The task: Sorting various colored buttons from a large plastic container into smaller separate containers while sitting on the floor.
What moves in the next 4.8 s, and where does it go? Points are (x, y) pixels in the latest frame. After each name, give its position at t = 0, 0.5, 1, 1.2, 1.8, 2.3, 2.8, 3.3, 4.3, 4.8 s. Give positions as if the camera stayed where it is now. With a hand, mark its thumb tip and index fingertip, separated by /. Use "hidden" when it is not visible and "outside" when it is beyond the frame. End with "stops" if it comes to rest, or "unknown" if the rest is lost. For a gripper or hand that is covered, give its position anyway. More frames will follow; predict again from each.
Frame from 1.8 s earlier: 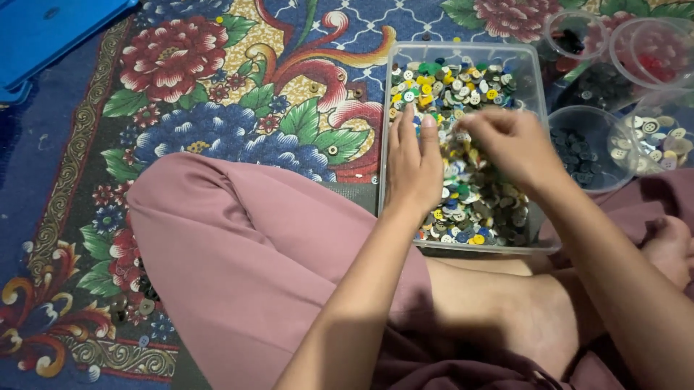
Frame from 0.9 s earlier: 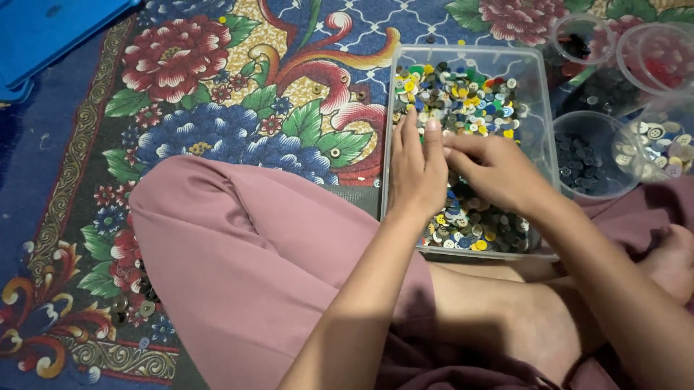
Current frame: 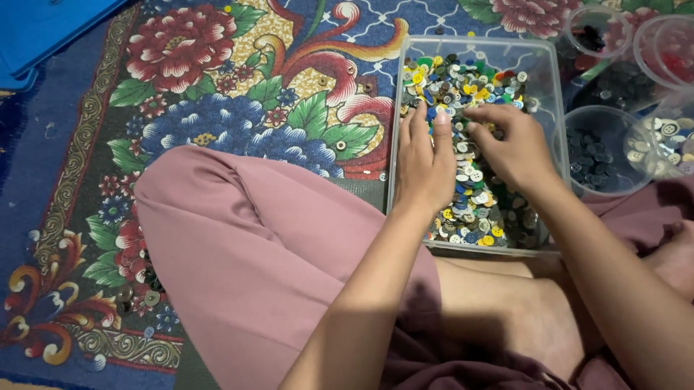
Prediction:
left hand: (442, 112)/(422, 104) (440, 118)/(421, 105) (440, 117)/(420, 105) (439, 118)/(420, 104) (448, 130)/(427, 107) (449, 148)/(434, 122) (436, 117)/(417, 106) (426, 111)/(414, 105) (416, 121)/(410, 110) (415, 121)/(411, 110)
right hand: (471, 130)/(466, 112) (478, 106)/(478, 101) (452, 93)/(461, 101) (454, 95)/(459, 99) (602, 128)/(625, 117) (482, 152)/(496, 152) (438, 146)/(443, 125) (490, 144)/(513, 135) (485, 186)/(476, 188) (477, 174)/(462, 184)

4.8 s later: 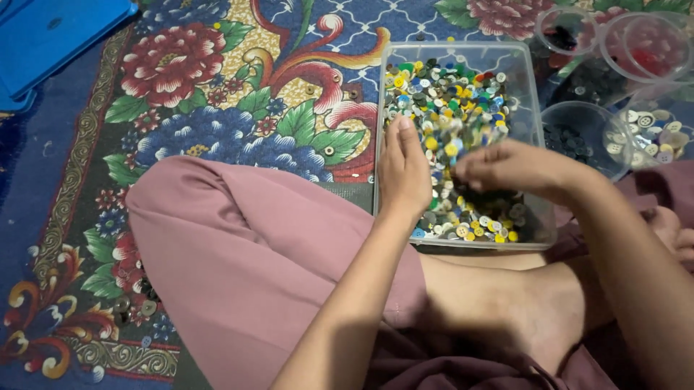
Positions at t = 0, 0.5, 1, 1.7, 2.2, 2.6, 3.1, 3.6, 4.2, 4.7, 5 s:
dark maroon button: hidden hidden hidden (443, 143) (476, 112) hidden hidden hidden hidden hidden hidden
left hand: (404, 126)/(400, 116) (406, 125)/(402, 116) (409, 117)/(406, 117) (408, 115)/(403, 114) (409, 122)/(404, 117) (413, 122)/(418, 117) (415, 127)/(419, 118) (415, 125)/(419, 118) (448, 147)/(439, 122) (441, 164)/(436, 153) (439, 160)/(434, 155)
right hand: (466, 175)/(453, 185) (486, 145)/(477, 135) (453, 152)/(451, 136) (451, 151)/(449, 141) (489, 114)/(479, 116) (632, 51)/(636, 32) (458, 205)/(439, 214) (509, 142)/(491, 130) (467, 169)/(467, 163) (576, 126)/(601, 106) (476, 171)/(469, 159)

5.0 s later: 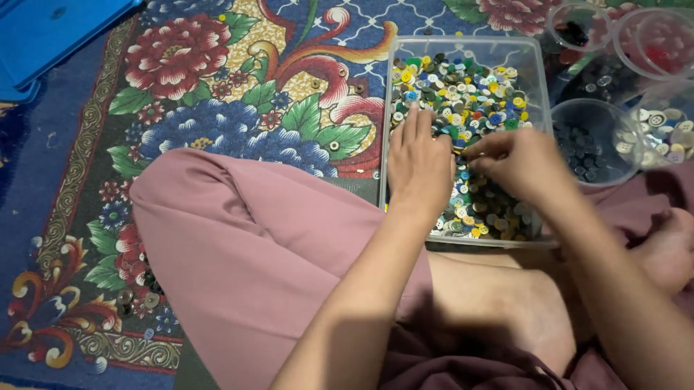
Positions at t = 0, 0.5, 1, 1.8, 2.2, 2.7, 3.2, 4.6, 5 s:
small dark navy button: hidden hidden hidden (457, 167) (479, 155) hidden hidden hidden hidden
small black button: hidden hidden hidden hidden hidden hidden hidden (507, 124) (611, 85)
left hand: (443, 157)/(439, 151) (452, 161)/(445, 151) (457, 144)/(452, 146) (436, 151)/(445, 147) (436, 146)/(443, 138) (433, 146)/(437, 118) (429, 145)/(433, 114) (433, 149)/(438, 120) (433, 147)/(436, 119)
right hand: (481, 168)/(474, 156) (469, 166)/(468, 159) (474, 149)/(474, 137) (468, 171)/(464, 163) (487, 158)/(488, 155) (583, 111)/(580, 96) (529, 170)/(505, 156) (512, 127)/(515, 125) (609, 91)/(625, 84)

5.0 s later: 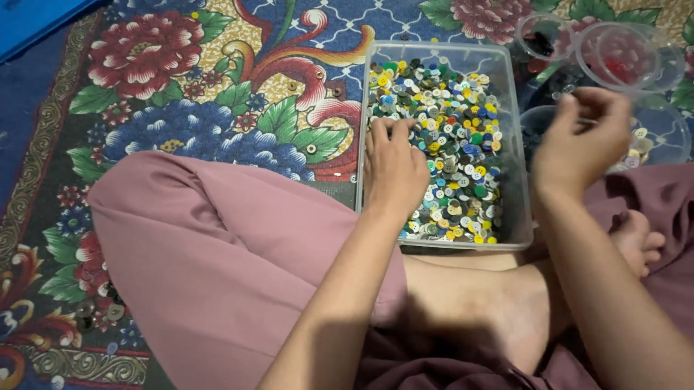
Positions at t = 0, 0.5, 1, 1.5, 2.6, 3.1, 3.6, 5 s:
left hand: (409, 151)/(412, 124) (409, 150)/(413, 120) (396, 139)/(395, 108) (399, 150)/(401, 116) (400, 150)/(402, 117) (404, 152)/(404, 117) stops
right hand: (569, 101)/(583, 96) (485, 113)/(495, 89) (434, 158)/(428, 161) (462, 144)/(468, 123) (461, 129)/(464, 125) (454, 132)/(458, 127) (556, 68)/(555, 70) (437, 91)/(443, 79)

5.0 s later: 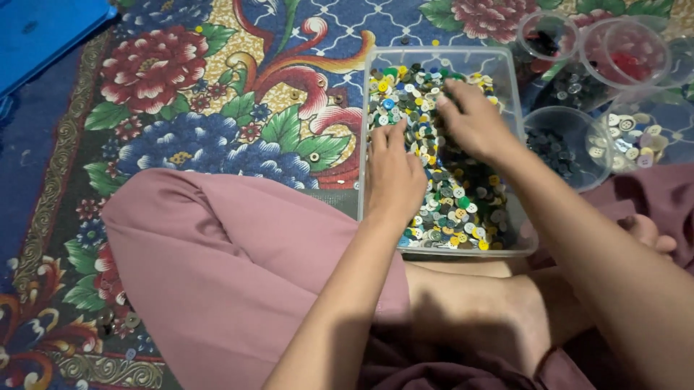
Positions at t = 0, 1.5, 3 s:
left hand: (406, 155)/(403, 124) (411, 203)/(390, 167) (416, 199)/(398, 175)
right hand: (439, 97)/(445, 84) (475, 170)/(497, 187) (461, 210)/(473, 198)

